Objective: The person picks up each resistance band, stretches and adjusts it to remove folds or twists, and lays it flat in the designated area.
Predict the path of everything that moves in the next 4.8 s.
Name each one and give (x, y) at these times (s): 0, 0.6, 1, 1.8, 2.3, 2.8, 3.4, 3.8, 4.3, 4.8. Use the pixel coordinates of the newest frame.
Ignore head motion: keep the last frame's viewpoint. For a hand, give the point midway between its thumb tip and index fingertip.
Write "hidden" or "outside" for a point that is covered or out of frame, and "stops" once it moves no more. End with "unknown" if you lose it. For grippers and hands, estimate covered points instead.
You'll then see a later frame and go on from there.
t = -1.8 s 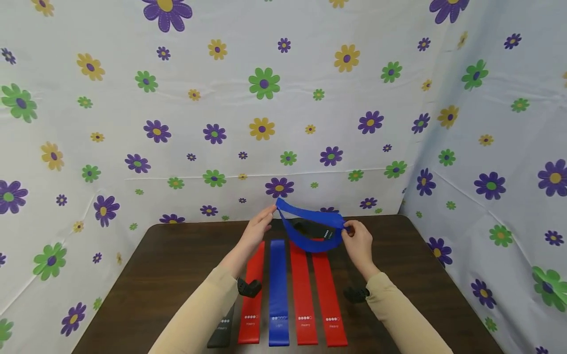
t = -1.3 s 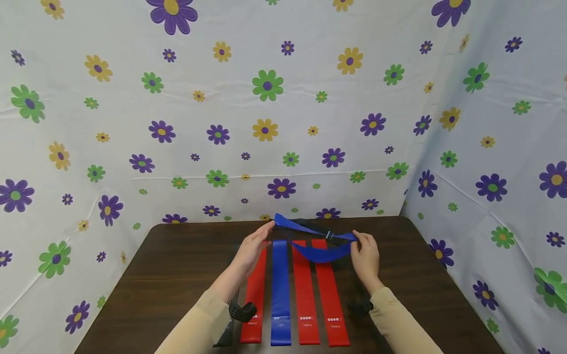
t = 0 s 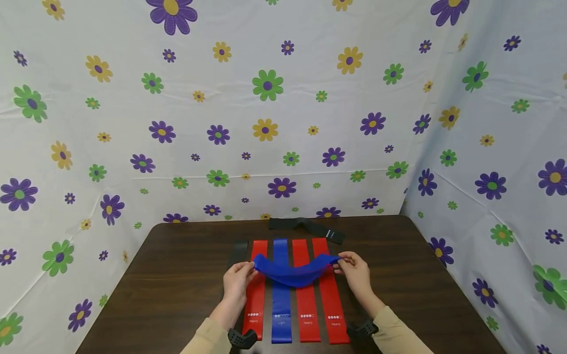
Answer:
blue resistance band: (297, 275) (295, 263) (294, 269) (297, 273) (296, 277) (293, 273) (294, 273) (295, 271) (297, 273) (303, 273)
left hand: (250, 265) (248, 262) (248, 270) (249, 275) (244, 274) (239, 269) (239, 267) (240, 265) (243, 264) (249, 260)
right hand: (339, 260) (343, 259) (342, 261) (345, 269) (344, 277) (343, 279) (344, 278) (345, 278) (347, 281) (351, 284)

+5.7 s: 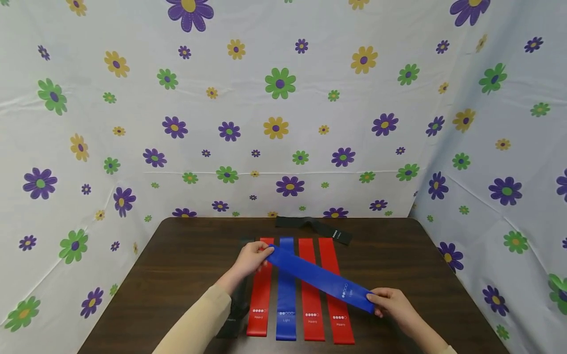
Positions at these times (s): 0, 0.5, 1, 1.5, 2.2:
blue resistance band: (319, 278) (325, 280) (330, 282) (335, 285) (345, 291)
left hand: (271, 254) (278, 253) (284, 250) (291, 247) (303, 251)
right hand: (367, 300) (373, 307) (377, 313) (383, 318) (391, 317)

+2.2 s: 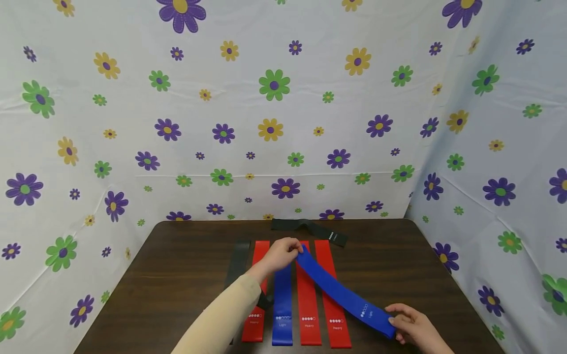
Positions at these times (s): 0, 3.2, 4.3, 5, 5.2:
blue resistance band: (342, 294) (357, 301) (356, 295) (354, 292) (354, 291)
left hand: (299, 254) (347, 264) (346, 254) (334, 246) (322, 242)
right hand: (388, 319) (385, 353) (378, 343) (383, 346) (383, 338)

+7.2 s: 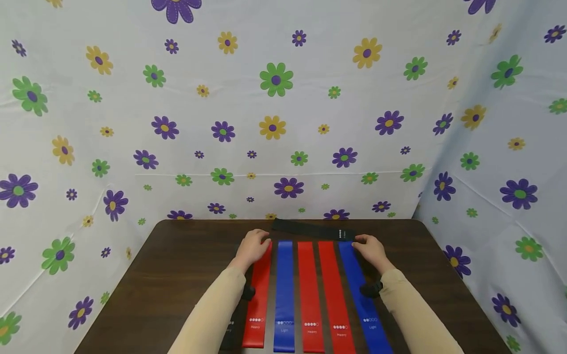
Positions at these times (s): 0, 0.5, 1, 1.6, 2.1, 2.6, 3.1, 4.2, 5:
black resistance band: (314, 231) (314, 231) (314, 231) (314, 231) (314, 231) (314, 232) (314, 233) (309, 235) (308, 249)
left hand: (268, 239) (270, 237) (275, 235) (283, 232) (279, 229) (277, 223) (276, 221) (265, 219) (261, 231)
right hand: (357, 243) (353, 243) (351, 243) (349, 244) (350, 241) (353, 238) (356, 229) (355, 238) (356, 257)

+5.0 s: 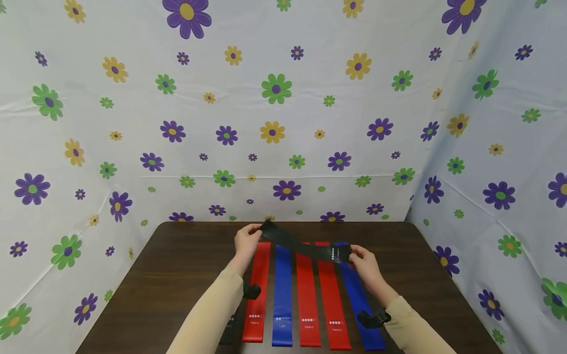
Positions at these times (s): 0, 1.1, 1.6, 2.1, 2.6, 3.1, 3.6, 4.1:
black resistance band: (305, 248) (311, 254) (311, 256) (315, 260) (317, 262) (324, 264) (332, 267) (339, 272)
left hand: (261, 230) (266, 233) (266, 234) (270, 235) (273, 235) (279, 235) (288, 236) (297, 237)
right hand: (351, 255) (357, 270) (358, 275) (360, 274) (363, 279) (370, 286) (378, 294) (387, 302)

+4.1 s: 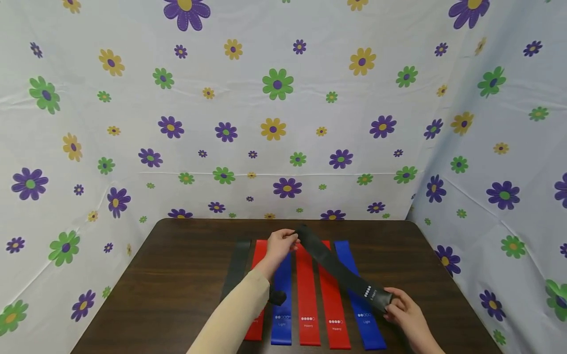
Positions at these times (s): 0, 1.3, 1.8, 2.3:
black resistance band: (339, 271) (356, 277) (362, 279) (363, 281)
left hand: (297, 235) (313, 236) (321, 236) (326, 234)
right hand: (388, 302) (401, 314) (408, 320) (404, 328)

